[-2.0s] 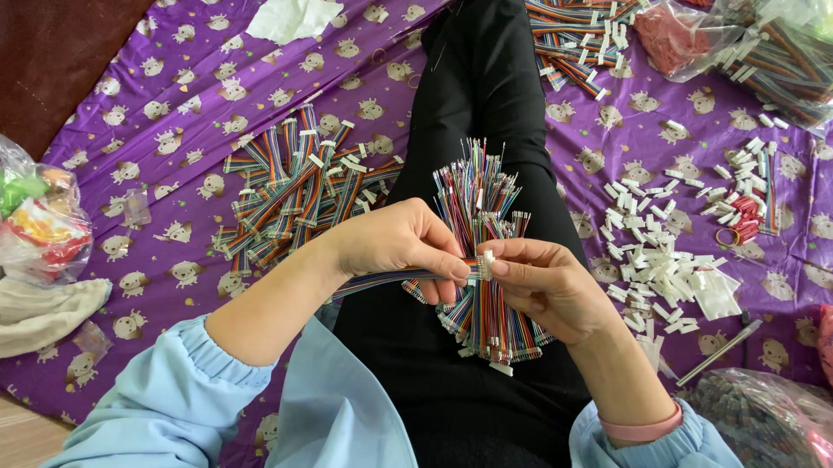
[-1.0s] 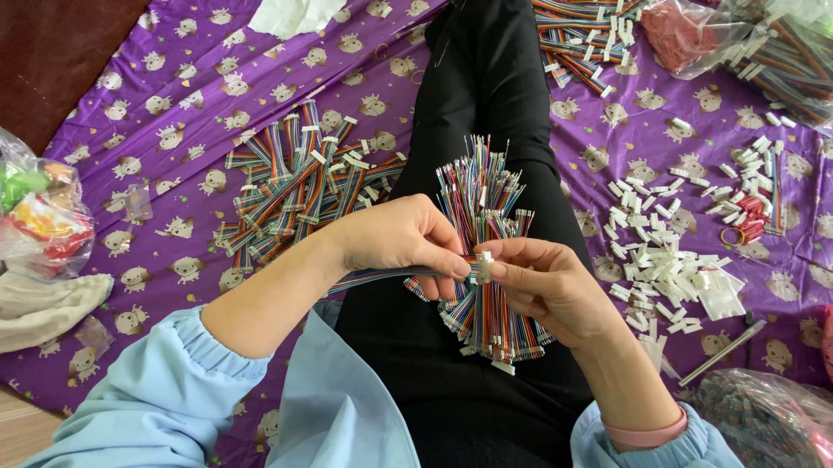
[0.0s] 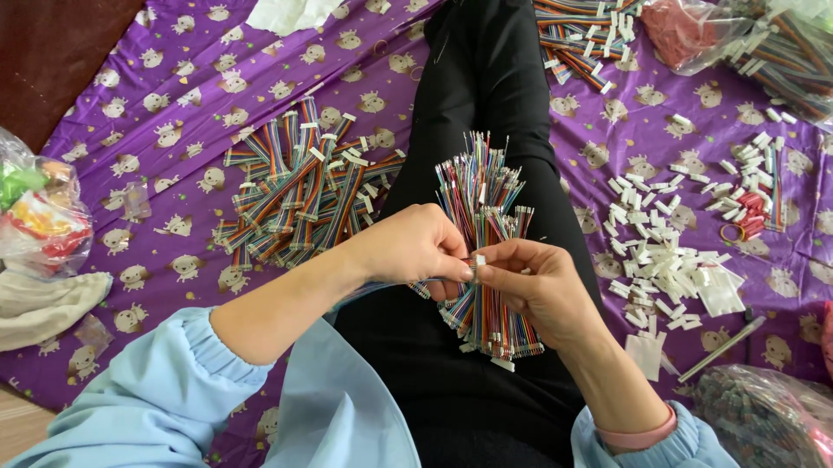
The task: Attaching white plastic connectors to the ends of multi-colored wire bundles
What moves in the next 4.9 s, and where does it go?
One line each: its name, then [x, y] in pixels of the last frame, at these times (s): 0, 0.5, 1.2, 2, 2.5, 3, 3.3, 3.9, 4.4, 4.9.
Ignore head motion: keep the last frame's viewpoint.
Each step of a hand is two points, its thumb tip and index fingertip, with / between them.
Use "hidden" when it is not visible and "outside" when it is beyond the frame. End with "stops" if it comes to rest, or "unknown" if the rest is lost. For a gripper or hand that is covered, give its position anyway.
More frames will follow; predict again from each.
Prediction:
rainbow ribbon cable: [394, 282] [403, 276] [416, 259] [305, 211] stops
rainbow ribbon cable: hidden hidden hidden [516, 278] [529, 324] [551, 295] [489, 206] [492, 162] [458, 186] [454, 229]
white plastic connector: [478, 266] [481, 266] [487, 251] [356, 216] stops
left hand: [468, 278]/[467, 284] [461, 275]/[466, 289] [470, 257]/[465, 269] [490, 258]/[492, 276] [518, 266]/[523, 279] [530, 260]/[533, 274] [508, 166]/[501, 190] [513, 221]/[512, 243] [458, 159]/[473, 163] [474, 163]/[487, 175]
right hand: [477, 270]/[478, 257] [479, 272]/[482, 258] [482, 255]/[483, 244] [529, 328]/[542, 327] [523, 319]/[558, 319] [546, 270]/[546, 299] [506, 249]/[494, 264] [493, 244]/[488, 246] [480, 260]/[485, 270] [486, 274]/[479, 281]

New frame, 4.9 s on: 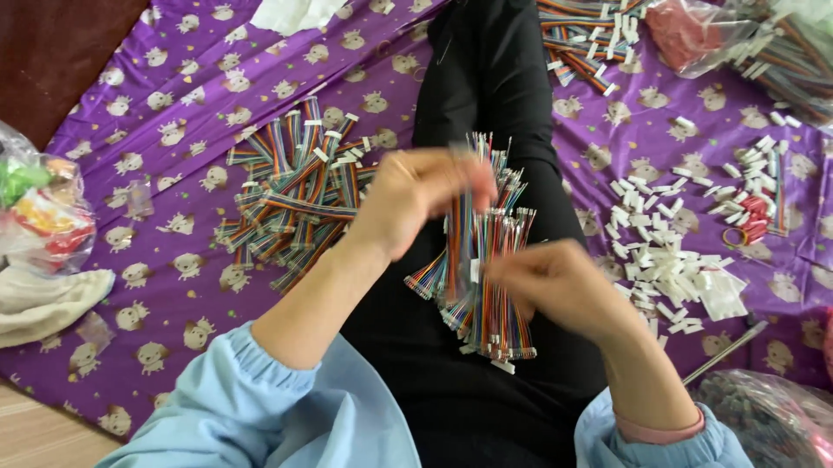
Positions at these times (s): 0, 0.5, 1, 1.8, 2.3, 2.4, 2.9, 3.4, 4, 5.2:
rainbow ribbon cable: [461, 227] [458, 271] [454, 276] [449, 275] [446, 252] [440, 249] [434, 266] [437, 268] [425, 271] [431, 286]
white plastic connector: hidden hidden hidden hidden [506, 258] [509, 257] hidden hidden [499, 262] [480, 256]
left hand: [483, 163]/[495, 174] [509, 242]/[512, 237] [503, 247]/[506, 242] [498, 244]/[500, 241] [494, 219]/[497, 225] [483, 217]/[484, 221] [488, 248]/[486, 248] [487, 250]/[488, 247] [477, 252]/[479, 253] [479, 280]/[481, 279]
right hand: [492, 273]/[485, 281] [510, 210]/[492, 208] [510, 210]/[490, 213] [506, 204]/[480, 225] [516, 203]/[493, 213] [516, 210]/[483, 207] [500, 218]/[490, 233] [502, 215]/[485, 256] [507, 253]/[484, 217] [488, 265]/[478, 257]

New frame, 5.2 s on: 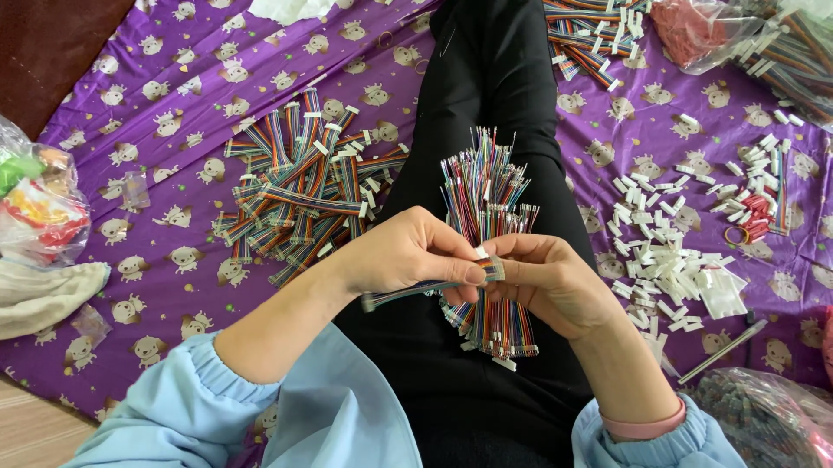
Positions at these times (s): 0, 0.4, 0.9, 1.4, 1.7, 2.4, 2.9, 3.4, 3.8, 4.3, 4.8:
rainbow ribbon cable: [432, 285] [410, 275] [405, 273] [403, 280] [396, 281] [400, 284] [404, 284] [408, 272] [415, 266] [425, 264] [427, 263]
white plastic connector: [482, 254] [496, 263] [494, 266] [491, 270] [483, 271] [481, 270] [484, 263] [486, 263] [489, 257] [496, 260] [498, 259]
left hand: [482, 279]/[483, 278] [477, 280]/[476, 280] [475, 280]/[474, 278] [472, 285]/[473, 284] [465, 287]/[466, 286] [466, 285]/[463, 286] [477, 279]/[478, 286] [471, 269]/[467, 285] [473, 264]/[461, 278] [458, 234]/[457, 247] [458, 240]/[450, 249]

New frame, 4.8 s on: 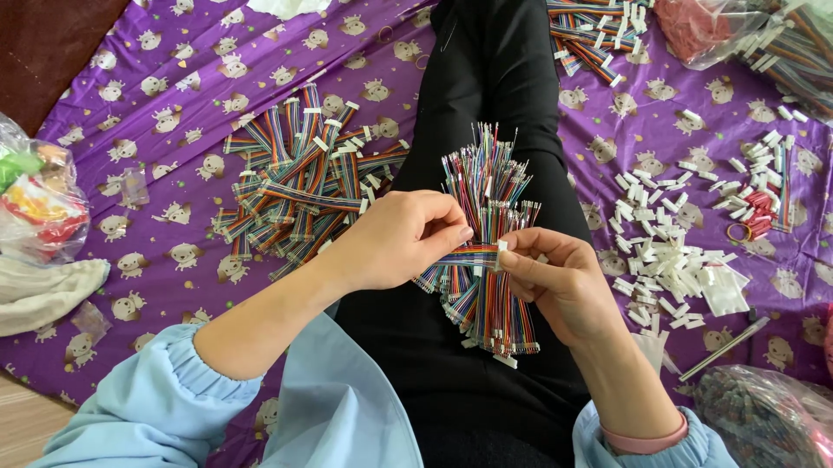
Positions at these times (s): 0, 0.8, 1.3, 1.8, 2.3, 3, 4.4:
rainbow ribbon cable: [429, 257] [434, 232] [431, 230] [433, 228] [367, 179] [370, 167] [370, 167]
rainbow ribbon cable: hidden hidden hidden hidden hidden [505, 277] [471, 194]
white plastic connector: [501, 254] [511, 242] [512, 240] [512, 239] [432, 166] hidden hidden
left hand: [461, 234]/[453, 244] [488, 246]/[471, 240] [485, 237]/[464, 241] [488, 236]/[468, 243] [416, 176]/[409, 174] [486, 304]/[476, 314] [480, 167]/[498, 183]
right hand: [499, 255]/[497, 248] [511, 243]/[508, 240] [511, 244]/[509, 239] [513, 243]/[509, 238] [525, 250]/[540, 290] [531, 327]/[537, 348] [482, 277]/[470, 288]

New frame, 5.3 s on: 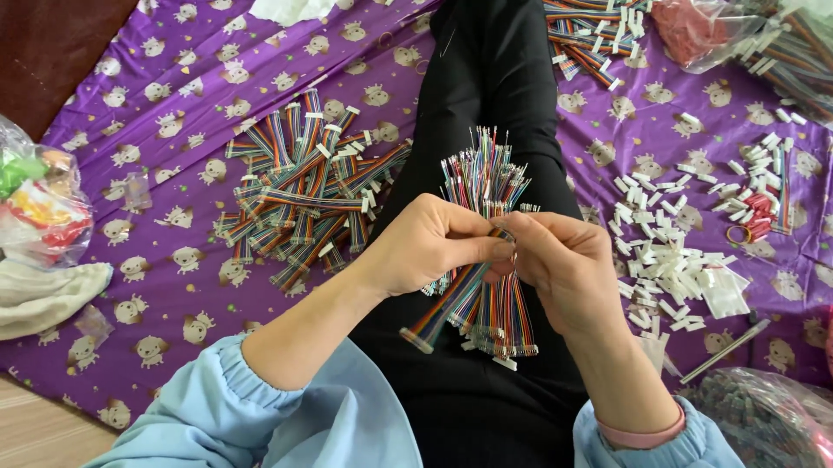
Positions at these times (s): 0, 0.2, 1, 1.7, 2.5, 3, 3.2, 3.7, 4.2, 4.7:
rainbow ribbon cable: [458, 289] [455, 283] [454, 274] [431, 267] [435, 288] [414, 285] [413, 284] [410, 284] stops
white plastic connector: hidden hidden hidden [511, 244] [481, 254] [497, 268] [496, 270] [496, 273] [491, 273] [488, 274]
white plastic connector: hidden hidden hidden [524, 264] [525, 281] [526, 293] [526, 293] [527, 294] [530, 296] hidden
left hand: [513, 256]/[514, 255] [510, 255]/[510, 258] [496, 249]/[500, 254] [483, 236]/[482, 241] [486, 286]/[487, 284] [476, 291]/[475, 291] [478, 289]/[477, 288] [474, 290]/[475, 291] stops
right hand: [511, 213]/[493, 210] [513, 215]/[490, 216] [516, 213]/[499, 215] [526, 233]/[497, 216] [492, 266]/[474, 253] [508, 268]/[498, 268] [508, 271]/[497, 266] [509, 272]/[496, 266] [501, 272]/[491, 264] [494, 276]/[488, 270]

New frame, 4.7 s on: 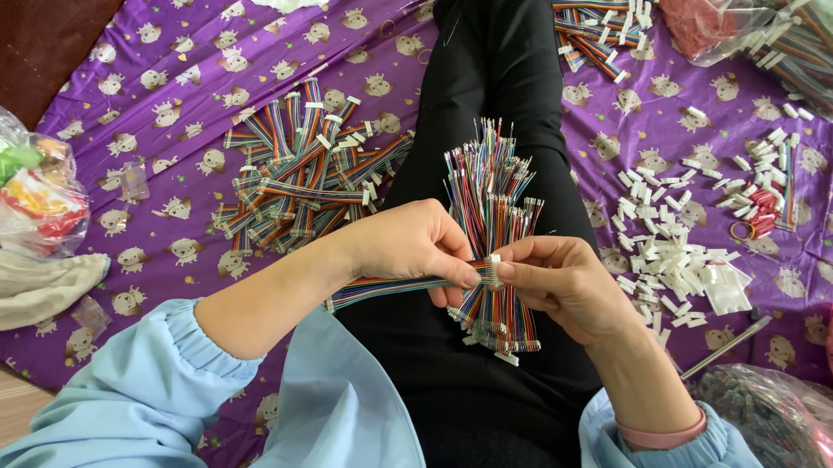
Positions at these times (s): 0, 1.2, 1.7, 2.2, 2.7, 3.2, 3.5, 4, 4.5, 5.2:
rainbow ribbon cable: [409, 282] [416, 271] [420, 265] [374, 232] [328, 199] stops
rainbow ribbon cable: hidden hidden hidden [495, 267] [491, 270] [508, 208] [533, 190] [477, 205] [455, 247] [462, 280]
white plastic connector: [493, 269] [491, 258] [488, 255] [418, 244] [351, 234] stops
left hand: [475, 284]/[474, 287] [477, 267]/[470, 285] [471, 265]/[456, 274] [403, 195]/[404, 157] [481, 284]/[470, 291] [519, 255]/[538, 255] [529, 279]/[534, 291] [493, 192]/[509, 195] [488, 190]/[496, 202] [505, 251]/[506, 256]
right hand: [498, 271]/[492, 265] [485, 261]/[484, 255] [485, 255]/[482, 250] [464, 332]/[510, 335] [484, 325]/[511, 337] [533, 272]/[496, 298] [511, 275]/[501, 298] [482, 287]/[489, 315] [495, 257]/[493, 295] [516, 223]/[511, 219]

